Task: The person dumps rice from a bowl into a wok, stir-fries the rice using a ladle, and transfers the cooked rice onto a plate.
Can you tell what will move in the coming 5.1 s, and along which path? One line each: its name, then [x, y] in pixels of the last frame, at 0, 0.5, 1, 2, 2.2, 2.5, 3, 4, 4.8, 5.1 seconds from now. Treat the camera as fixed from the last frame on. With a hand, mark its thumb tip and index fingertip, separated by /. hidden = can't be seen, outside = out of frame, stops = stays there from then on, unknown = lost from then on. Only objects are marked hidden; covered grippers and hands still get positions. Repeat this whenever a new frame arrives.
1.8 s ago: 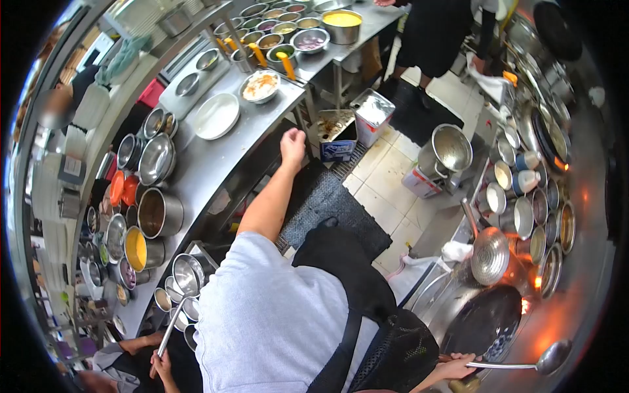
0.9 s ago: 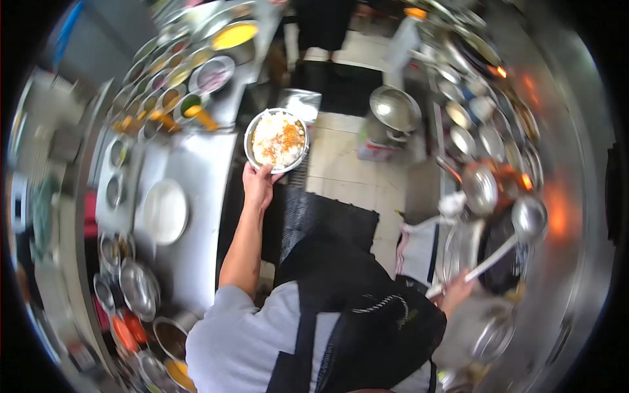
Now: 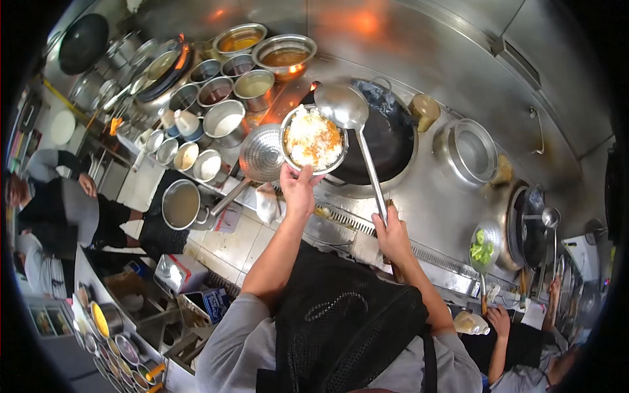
small steel bowl: [313, 140] [341, 112] [344, 117] [356, 98] [343, 78] [342, 57] [351, 104] [152, 292] [177, 392] [175, 391]
long steel ladle: [361, 140] [367, 141] [353, 135] [394, 139] [381, 146] [374, 143] [370, 153] [369, 175] [375, 172] [380, 165]
white rice: [313, 139] [344, 118] [350, 123] [370, 112] [361, 127] [356, 130] [351, 131] [343, 140] stops
left hand: [310, 165]/[301, 164] [343, 135]/[336, 137] [349, 134]/[345, 131] [345, 110]/[349, 103] [329, 93]/[333, 82] [322, 76]/[326, 67] [335, 110]/[339, 107] [163, 306]/[164, 310] [179, 376]/[186, 380] [211, 307]/[206, 304]
right hand: [375, 215]/[384, 215] [360, 206]/[368, 209] [341, 187]/[349, 190] [386, 178]/[388, 188] [376, 185]/[386, 176] [390, 201]/[393, 174] [373, 198]/[385, 182] [388, 222]/[393, 204] [393, 204]/[400, 187] [390, 212]/[394, 196]

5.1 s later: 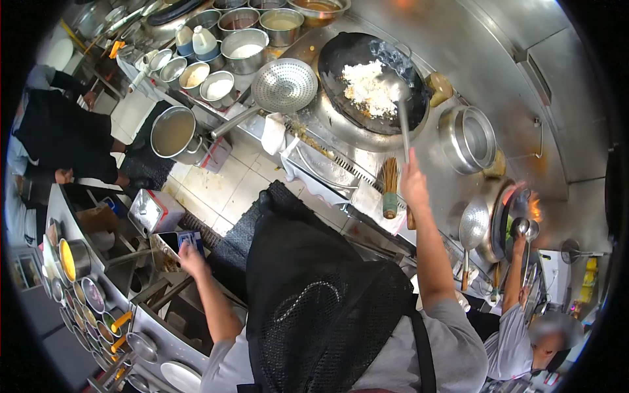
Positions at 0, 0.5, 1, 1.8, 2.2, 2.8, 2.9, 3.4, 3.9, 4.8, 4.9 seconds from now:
long steel ladle: [403, 116] [386, 103] [395, 81] [388, 98] [384, 103] [383, 106] [385, 97] [398, 92] [380, 81] [405, 109] [394, 107]
white cloth: [273, 133] [277, 128] [315, 112] [327, 121] [346, 116] [342, 122] stops
white rice: [371, 87] [369, 79] [367, 69] [366, 70] [364, 70] [367, 69] [366, 67] [367, 68] [365, 67] [364, 73] [361, 78]
left hand: [189, 245]/[184, 241] [280, 137]/[268, 124] [318, 103]/[314, 98] [318, 101]/[329, 110] [349, 104]/[352, 110] [344, 118]/[342, 114] [347, 116]/[340, 114] [345, 117]/[339, 114] [344, 115]/[339, 111] [349, 115]/[349, 115] [348, 118]/[348, 117]
right hand: [405, 163]/[410, 149] [397, 151]/[402, 138] [387, 134]/[397, 129] [394, 140]/[403, 133] [393, 149]/[400, 139] [387, 152]/[397, 140] [389, 144]/[398, 133] [385, 140]/[394, 132] [383, 118]/[389, 111] [400, 157]/[409, 149] [395, 167]/[403, 159]

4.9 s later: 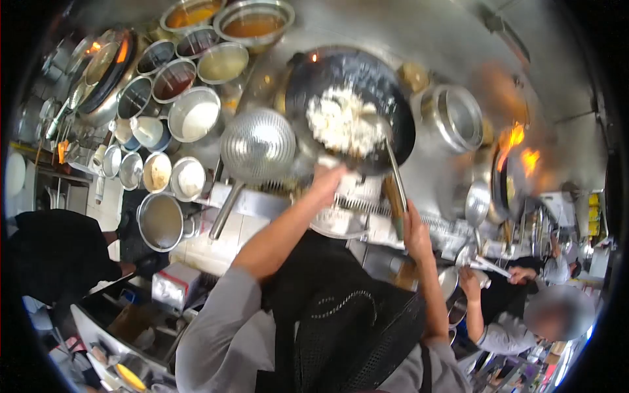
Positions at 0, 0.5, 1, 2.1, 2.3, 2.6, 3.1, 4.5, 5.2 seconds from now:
long steel ladle: [388, 145] [371, 146] [378, 198] [362, 138] [382, 129] [382, 151] [380, 149] [378, 110] [364, 112]
black wok: [350, 112] [350, 130] [352, 141] [352, 108] stops
white cloth: [336, 171] [332, 208] [335, 221] [328, 166] stops
white rice: [344, 121] [355, 115] [359, 132] [349, 116] [346, 116] [342, 115] [333, 97] [335, 91] [330, 104]
left hand: [342, 169]/[340, 165] [335, 204]/[329, 195] [342, 200]/[340, 196] [336, 161]/[333, 156] [336, 160]/[332, 154] [336, 162]/[334, 157] [336, 161]/[334, 153] [335, 161]/[332, 154] [338, 161]/[328, 154]
right hand: [406, 216]/[410, 201] [400, 205]/[400, 191] [430, 244]/[424, 223] [398, 187]/[396, 167] [432, 187]/[428, 166] [427, 198]/[421, 176] [414, 198]/[410, 175] [379, 152]/[387, 139] [373, 178]/[379, 158]

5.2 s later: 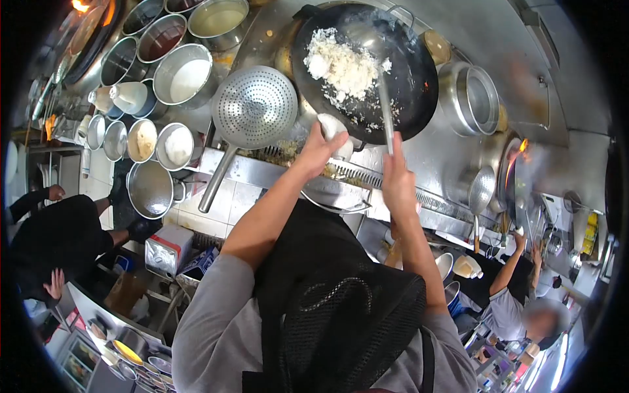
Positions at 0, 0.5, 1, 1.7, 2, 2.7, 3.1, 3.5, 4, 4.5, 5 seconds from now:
long steel ladle: [382, 81] [364, 108] [372, 102] [362, 116] [370, 102] [369, 83] [417, 82] [379, 114] [375, 106] [409, 110] [421, 77]
white rice: [343, 67] [347, 77] [344, 77] [344, 71] [345, 81] [347, 75] [348, 72] [350, 67] [353, 77] [350, 67] [346, 64]
right hand: [385, 157]/[393, 136] [391, 179]/[396, 157] [386, 184]/[394, 162] [377, 194]/[384, 171] [376, 187]/[383, 166] [373, 156]/[384, 133] [407, 125]/[412, 114] [409, 178]/[412, 156] [413, 182]/[415, 160] [452, 179]/[451, 157] [424, 134]/[429, 121]

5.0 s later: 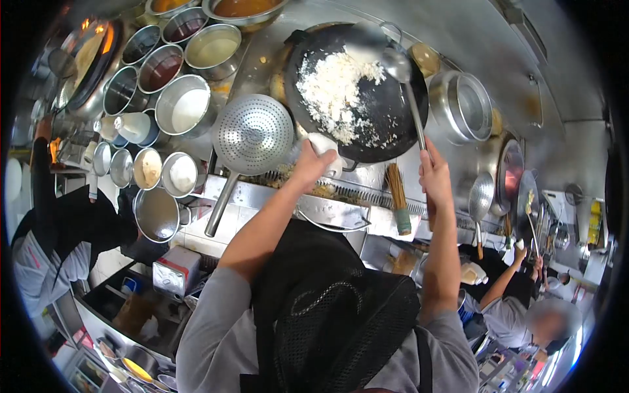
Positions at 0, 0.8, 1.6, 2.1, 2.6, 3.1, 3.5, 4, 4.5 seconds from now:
long steel ladle: [409, 94] [358, 123] [351, 126] [356, 126] [358, 122] [366, 122] [417, 158] [398, 122] [369, 94]
white rice: [336, 88] [340, 101] [335, 94] [332, 90] [335, 87] [338, 85] [339, 87] [339, 83] [335, 79]
right hand: [415, 150]/[420, 137] [395, 183]/[394, 162] [389, 193]/[388, 167] [390, 195]/[390, 166] [388, 187]/[387, 159] [400, 183]/[399, 155] [461, 216]/[453, 190] [439, 177]/[433, 154] [380, 145]/[386, 132]

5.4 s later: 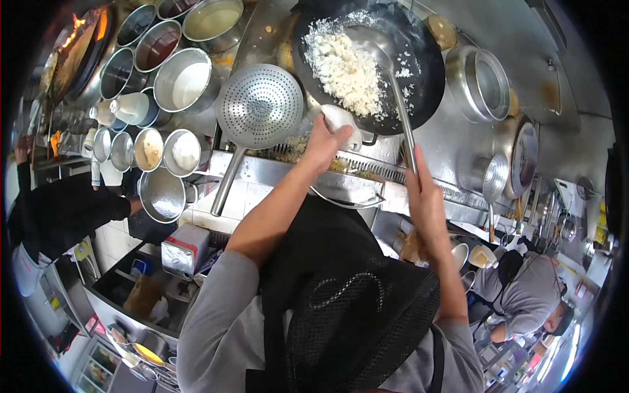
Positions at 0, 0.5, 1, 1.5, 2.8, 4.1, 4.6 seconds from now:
long steel ladle: [394, 86] [371, 115] [396, 116] [426, 88] [380, 111] [417, 112] [390, 102]
white rice: [347, 71] [345, 65] [348, 70] [352, 61] [362, 76] stops
left hand: [349, 126]/[334, 114] [353, 126]/[334, 111] [352, 127]/[336, 116] [351, 128]/[336, 115] [353, 129]/[336, 116] [361, 131]/[350, 120] [364, 126]/[354, 120]
right hand: [400, 173]/[408, 147] [397, 193]/[402, 166] [420, 211]/[425, 183] [417, 149]/[425, 133] [413, 186]/[417, 160] [421, 194]/[431, 171] [404, 171]/[413, 150]

